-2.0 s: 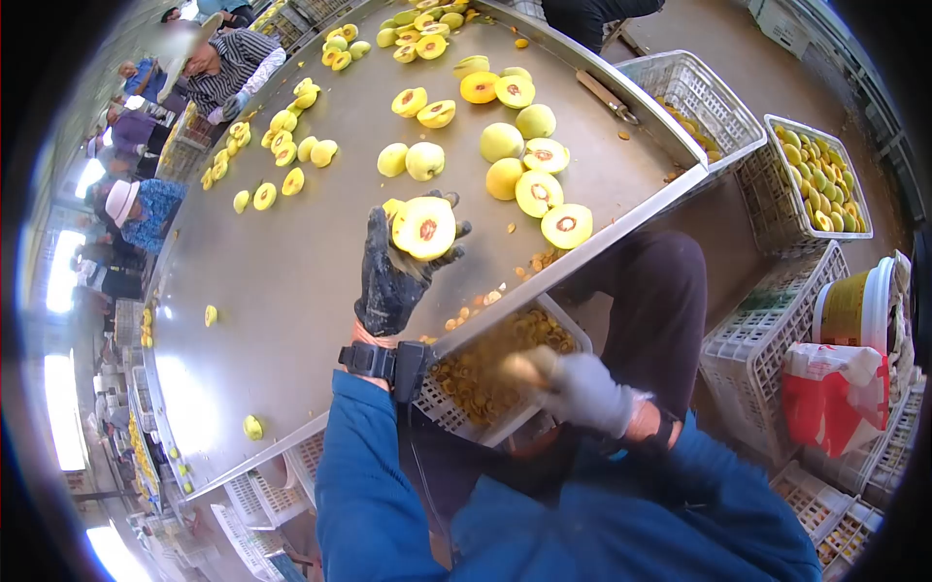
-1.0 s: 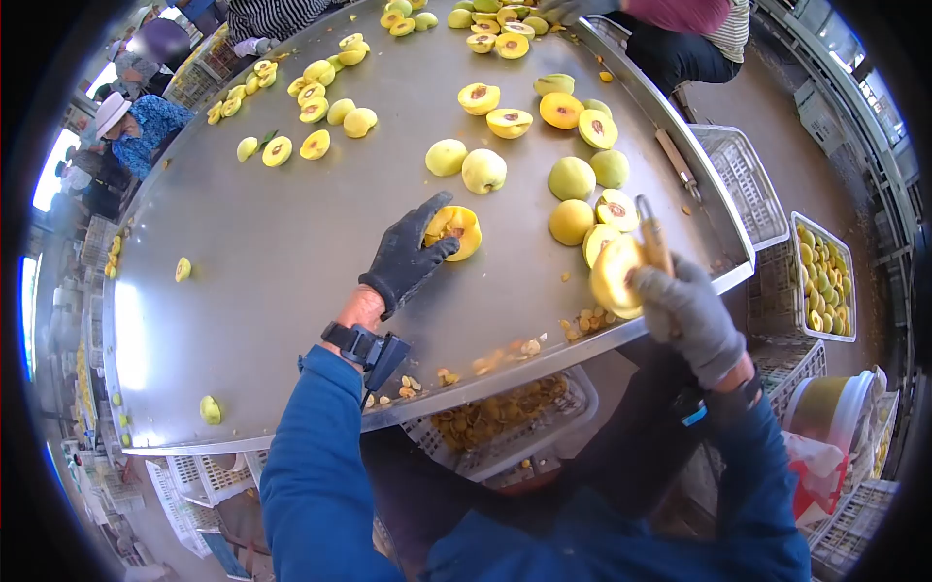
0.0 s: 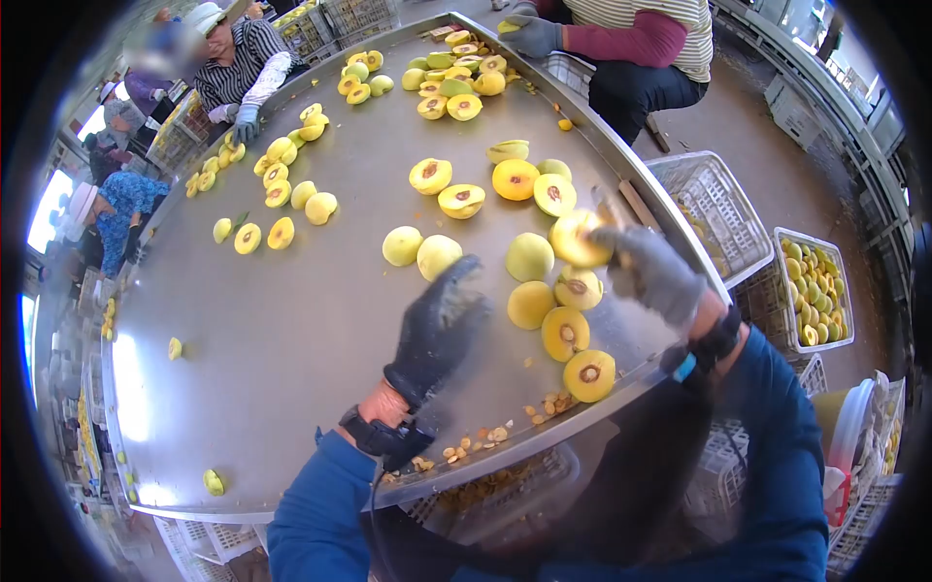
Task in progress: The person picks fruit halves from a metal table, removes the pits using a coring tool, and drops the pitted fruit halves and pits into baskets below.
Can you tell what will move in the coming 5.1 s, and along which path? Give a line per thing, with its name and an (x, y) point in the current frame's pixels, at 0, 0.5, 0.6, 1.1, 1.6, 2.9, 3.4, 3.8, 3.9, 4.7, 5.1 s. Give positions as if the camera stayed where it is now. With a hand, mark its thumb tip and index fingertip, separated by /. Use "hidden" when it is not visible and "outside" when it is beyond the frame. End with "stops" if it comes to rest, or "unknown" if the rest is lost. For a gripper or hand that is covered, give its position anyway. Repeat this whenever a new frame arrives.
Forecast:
wooden-handled coring tool: (612, 218) (653, 235) (667, 261) (513, 483) (486, 544) (477, 535) (478, 539) (477, 539) (477, 535) (492, 547) (490, 562)
golden peach half: (580, 237) (497, 122) (475, 133) (456, 152) stops
green-skinned peach half: (529, 256) (541, 252) (536, 251) (439, 441) (441, 475) (431, 487) (448, 521) (450, 521) (452, 522) (461, 528) (467, 545)
left hand: (484, 308)/(471, 261) (553, 268)/(533, 228) (549, 270)/(529, 228) (412, 443)/(443, 403) (438, 535)/(427, 513) (403, 549)/(403, 518) (421, 547)/(422, 502) (423, 547)/(434, 501) (421, 548)/(436, 500) (436, 547)/(458, 507) (448, 561)/(457, 523)
right hand: (593, 231)/(588, 248) (642, 244)/(628, 241) (654, 279)/(641, 269) (522, 503)/(530, 480) (493, 556)/(503, 544) (494, 553)/(502, 538) (492, 565)/(498, 543) (502, 562)/(501, 541) (501, 557)/(506, 538) (518, 566)/(522, 550) (501, 580)/(500, 566)

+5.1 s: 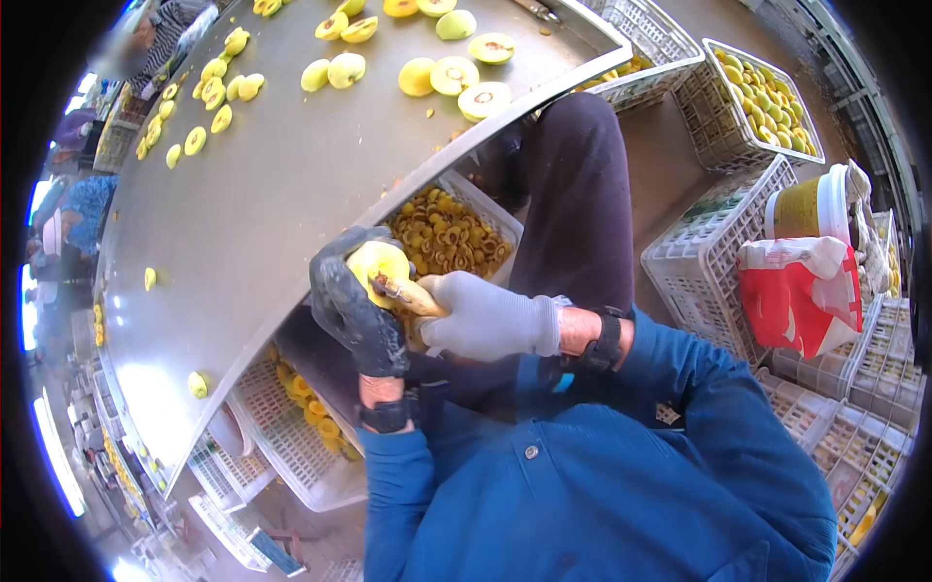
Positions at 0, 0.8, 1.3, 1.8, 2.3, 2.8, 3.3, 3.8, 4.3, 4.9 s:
wooden-handled coring tool: (411, 295) (388, 309) (427, 260) (438, 267) (477, 204) (386, 242) (380, 263) (381, 275) (361, 282) (444, 267)
green-skinned peach half: (379, 271) (350, 281) (258, 375) hidden hidden hidden hidden hidden hidden hidden
orange-yellow peach half: (418, 77) (418, 77) (418, 77) (418, 77) (368, 94) (337, 233) (331, 240) (336, 242) (323, 238) hidden
left hand: (340, 260)/(356, 230) (285, 285)/(332, 251) (233, 380)/(235, 360) (304, 192)/(290, 174) (352, 78)/(370, 72) (341, 214)/(318, 200) (275, 260)/(304, 210) (283, 231)/(323, 213) (260, 257)/(295, 212) (214, 310)/(198, 299)
right hand: (429, 319)/(428, 307) (405, 325)/(412, 308) (449, 270)/(449, 258) (450, 284)/(459, 270) (472, 234)/(479, 208) (402, 271)/(413, 245) (385, 310)/(394, 285) (392, 315)/(393, 300) (397, 322)/(412, 346) (460, 279)/(452, 268)

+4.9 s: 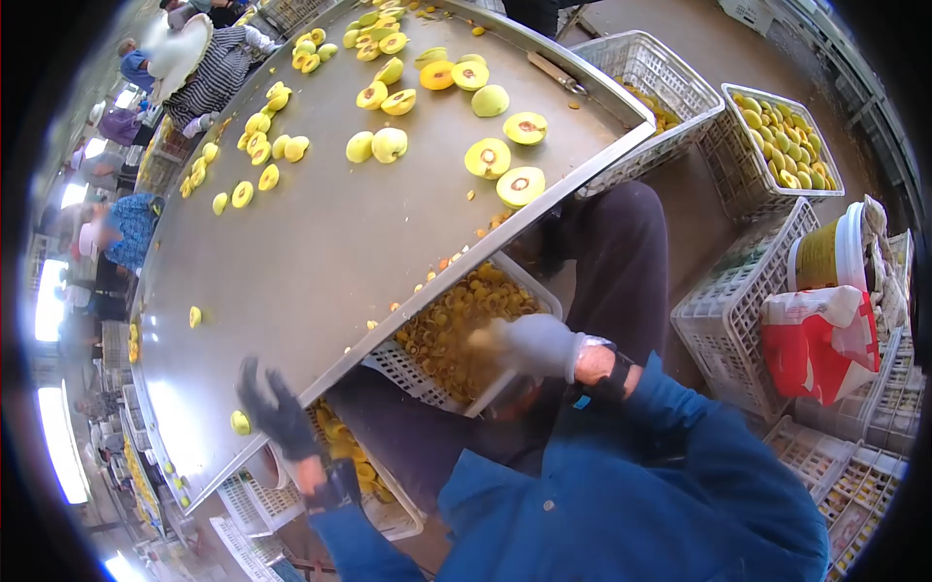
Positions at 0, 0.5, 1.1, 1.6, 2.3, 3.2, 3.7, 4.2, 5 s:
wooden-handled coring tool: (485, 340) (537, 296) (446, 312) (430, 345) (437, 396) (439, 354) (361, 418) (500, 346) (489, 256)
yellow peach half: (488, 157) (494, 151) (396, 305) (389, 340) (406, 379) (319, 379) (316, 420) hidden hidden
yellow peach half: (520, 186) (520, 186) (520, 186) (520, 186) (520, 186) (520, 186) (520, 186) (520, 186) (424, 302)
left hand: (273, 369)/(257, 358) (495, 154)/(483, 132) (354, 307)/(375, 260) (342, 348)/(368, 292) (345, 383)/(400, 343) (285, 392)/(300, 353) (316, 425)/(294, 408) (467, 201)/(452, 177) (427, 296)/(393, 255)
right hand: (500, 352)/(492, 341) (534, 315)/(535, 291) (449, 336)/(456, 308) (441, 376)/(446, 348) (454, 430)/(450, 407) (457, 364)/(450, 354) (371, 425)/(361, 409) (501, 363)/(502, 346) (471, 287)/(467, 276)

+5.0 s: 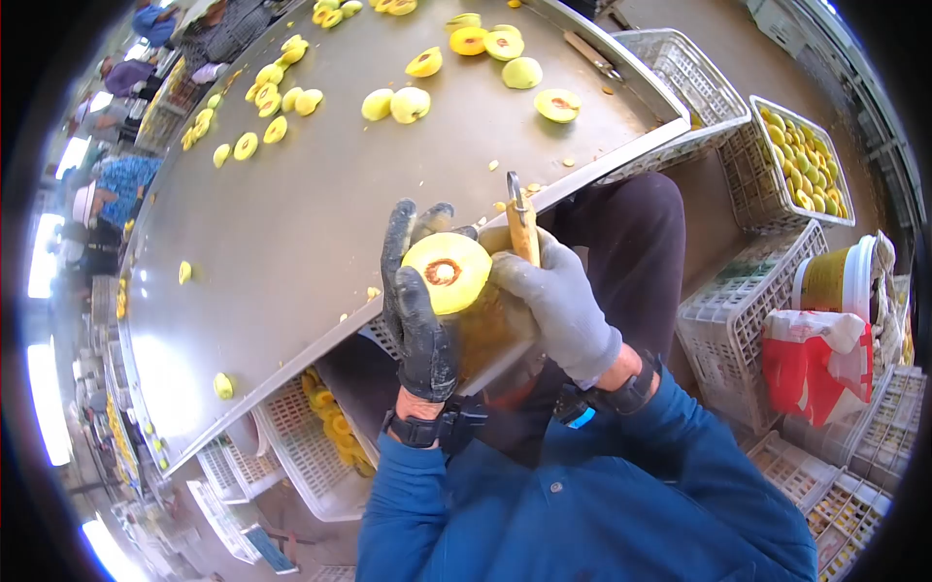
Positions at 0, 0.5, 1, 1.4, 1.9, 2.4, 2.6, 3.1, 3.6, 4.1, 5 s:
wooden-handled coring tool: (521, 230) (459, 277) (439, 337) (452, 355) (458, 391) (448, 379) (438, 371) (462, 322) (520, 315) (588, 181) (532, 193)
yellow peach half: (444, 272) (397, 322) (388, 334) (405, 334) (432, 365) (416, 351) (374, 346) (284, 420) hidden hidden hidden
yellow-green peach half: (556, 105) (556, 105) (556, 105) (556, 105) (556, 105) (556, 105) (556, 105) (556, 105) (556, 105) (440, 167) (409, 181)
pale yellow peach half: (409, 105) (409, 105) (409, 105) (409, 105) (409, 105) (409, 105) (409, 105) (409, 105) (409, 105) (409, 105) (446, 82)
left hand: (449, 267)/(414, 217) (399, 319)/(381, 287) (346, 346)/(357, 290) (361, 334)/(367, 278) (362, 358)/(417, 289) (331, 346)/(392, 281) (305, 347)/(353, 286) (263, 424)/(260, 410) (539, 128)/(529, 86) (449, 148)/(445, 117) (451, 79)/(433, 69)
right hand: (500, 261)/(494, 249) (447, 312)/(454, 286) (445, 373)/(460, 348) (444, 396)/(441, 381) (467, 432)/(467, 423) (446, 402)/(446, 384) (443, 395)/(431, 371) (473, 337)/(477, 321) (523, 336)/(527, 319) (568, 210)/(567, 188) (523, 216)/(522, 183)

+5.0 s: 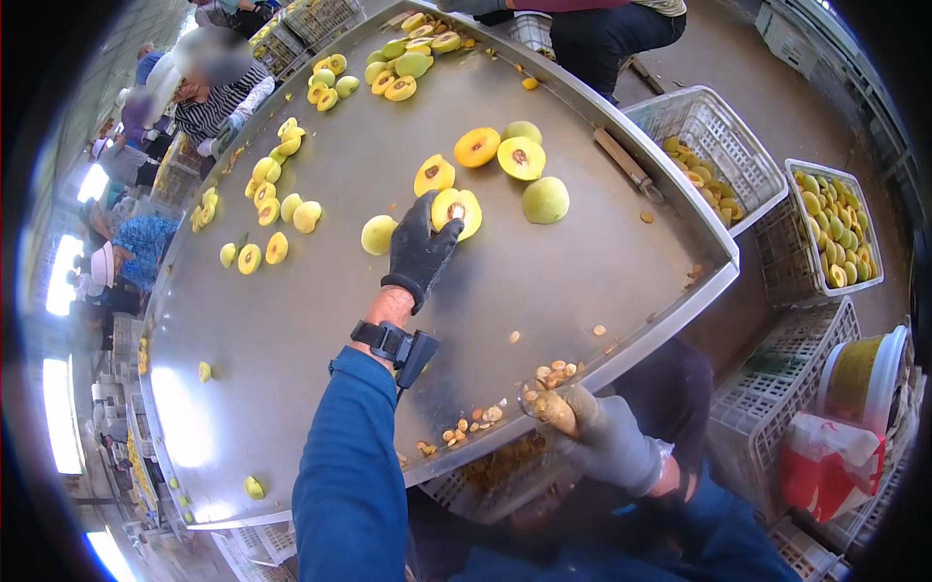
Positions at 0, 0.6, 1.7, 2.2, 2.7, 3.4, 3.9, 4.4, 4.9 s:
wooden-handled coring tool: (555, 412) (580, 407) (495, 473) (469, 524) outside (508, 480) (510, 491) (518, 482) (516, 455)
pale yellow peach half: (456, 214) (416, 121) hidden hidden hidden hidden hidden hidden hidden
green-skinned peach half: (545, 199) (545, 199) (441, 459) (429, 495) (439, 553) (366, 515) hidden hidden hidden
golden peach half: (434, 175) (434, 175) (434, 175) (434, 175) (434, 175) (434, 175) (434, 175) (462, 203) (457, 491)
left hand: (461, 218)/(439, 197) (411, 132)/(409, 120) (396, 482)/(432, 426) (379, 526)/(411, 477) (372, 578)/(443, 549) (323, 542)/(336, 503) (334, 404)/(314, 380) (468, 213)/(456, 177) (450, 494)/(432, 441)
right hand: (544, 438)/(544, 402) (570, 426)/(571, 398) (501, 499)/(504, 469) (472, 552)/(470, 522) outside (519, 492)/(526, 479) (521, 499)/(528, 490) (524, 496)/(530, 477) (496, 484)/(491, 458)

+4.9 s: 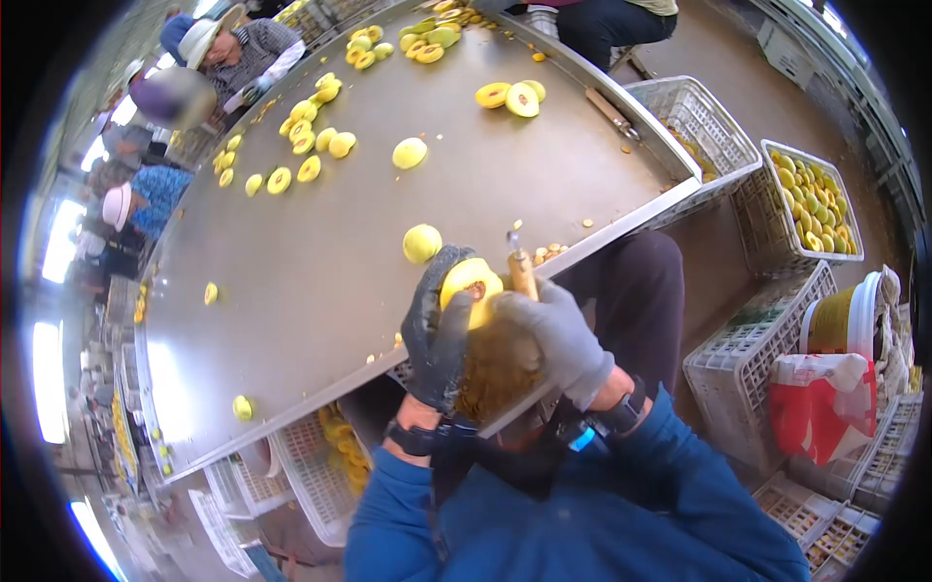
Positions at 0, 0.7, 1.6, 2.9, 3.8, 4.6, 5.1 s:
wooden-handled coring tool: (521, 272) (474, 383) (483, 400) (497, 351) (501, 342) (490, 383) (498, 389)
yellow-green peach half: (422, 243) (422, 243) (422, 243) (422, 243) (422, 285) (449, 359) (466, 373)
golden peach half: (470, 292) (437, 375) (445, 377) (335, 387) (310, 381) stops
left hand: (464, 292)/(453, 250) (364, 373)/(416, 332) (405, 390)/(423, 335) (292, 403)/(307, 368) (402, 276)/(426, 258) (404, 378)/(429, 322) (409, 364)/(467, 326)
right hand: (504, 294)/(499, 284) (496, 401)/(502, 387) (488, 433)/(492, 416) (512, 367)/(513, 353) (495, 370)/(508, 347) (486, 415)/(492, 393) (503, 421)/(500, 408)

